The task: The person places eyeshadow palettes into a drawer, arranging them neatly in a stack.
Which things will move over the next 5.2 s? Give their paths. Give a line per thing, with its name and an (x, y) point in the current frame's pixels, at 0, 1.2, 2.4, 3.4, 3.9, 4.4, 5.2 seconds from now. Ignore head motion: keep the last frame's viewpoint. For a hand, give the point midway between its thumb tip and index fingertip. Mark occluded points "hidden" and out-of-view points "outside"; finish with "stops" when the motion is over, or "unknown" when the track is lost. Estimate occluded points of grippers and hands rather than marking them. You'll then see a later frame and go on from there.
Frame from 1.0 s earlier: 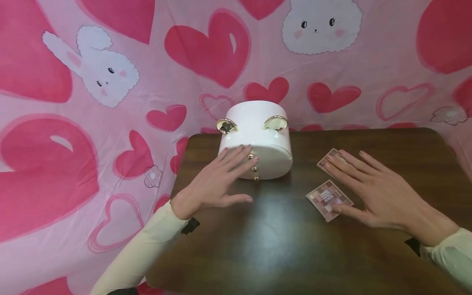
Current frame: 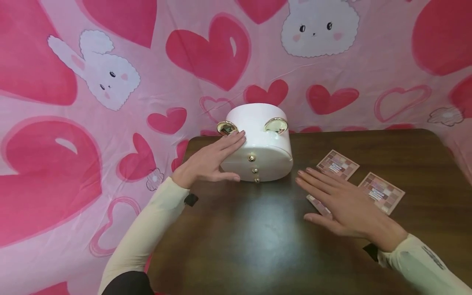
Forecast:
white drawer with gold knob: (257, 158) (257, 158) (254, 156) (255, 164) (255, 168) (256, 174) (255, 175)
right hand: (303, 201) (258, 181) (248, 164) (248, 180) (247, 191) (247, 200) (248, 206)

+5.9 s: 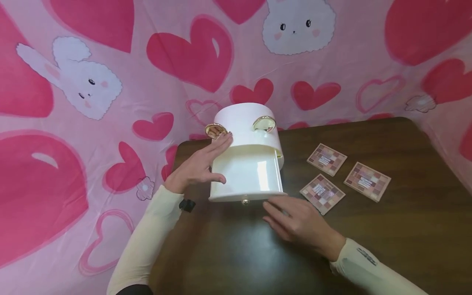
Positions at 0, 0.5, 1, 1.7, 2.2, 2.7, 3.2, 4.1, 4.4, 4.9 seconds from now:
pink eyeshadow palette: (322, 193) (322, 193) (322, 193) (322, 193) (321, 192) (322, 192) (325, 190) (317, 176) (309, 172) (279, 170)
right hand: (264, 214) (297, 208) (318, 201) (328, 202) (329, 203) (332, 201) (339, 197) (336, 184) (326, 179) (297, 173)

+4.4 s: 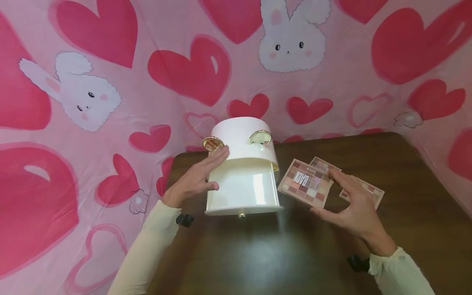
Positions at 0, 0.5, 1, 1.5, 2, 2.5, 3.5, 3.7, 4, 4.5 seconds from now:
pink eyeshadow palette: (305, 184) (276, 182) (259, 182) (247, 184) (238, 183) (225, 187) (227, 186) (228, 189) stops
right hand: (322, 190) (293, 185) (273, 183) (259, 183) (246, 182) (233, 184) (234, 184) (234, 182) (238, 180) (256, 181)

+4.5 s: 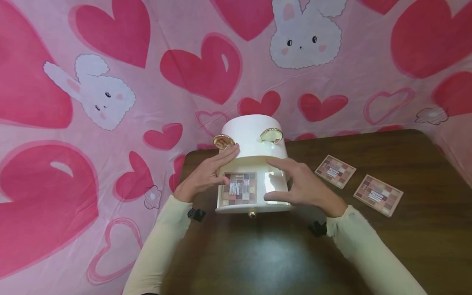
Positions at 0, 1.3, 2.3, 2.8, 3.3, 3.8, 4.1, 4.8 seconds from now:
pink eyeshadow palette: (378, 195) (378, 195) (378, 194) (378, 193) (379, 187) (366, 180) (352, 178) (322, 177)
right hand: (266, 180) (371, 186) (388, 202) (396, 198) (397, 192) (384, 186) (371, 183) (336, 180)

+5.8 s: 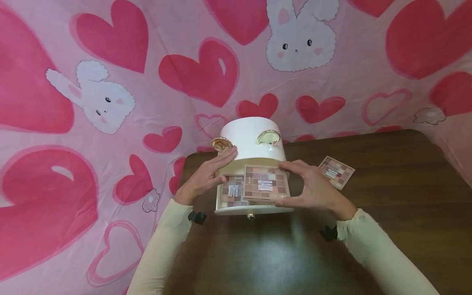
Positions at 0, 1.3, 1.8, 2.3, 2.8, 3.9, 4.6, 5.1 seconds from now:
pink eyeshadow palette: (266, 184) (239, 187) stops
right hand: (278, 184) (244, 186) (243, 186) (245, 184) (268, 180) (324, 170) (338, 174) (341, 175)

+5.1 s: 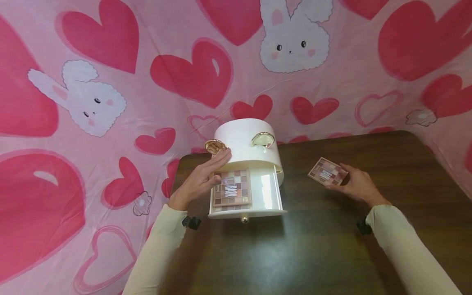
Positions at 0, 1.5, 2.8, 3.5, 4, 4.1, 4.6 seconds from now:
pink eyeshadow palette: (327, 173) (328, 174) (317, 170) (293, 179) (274, 183) (269, 185) (257, 188)
right hand: (336, 176) (343, 178) (335, 176) (311, 183) (291, 185) (287, 186) (271, 188)

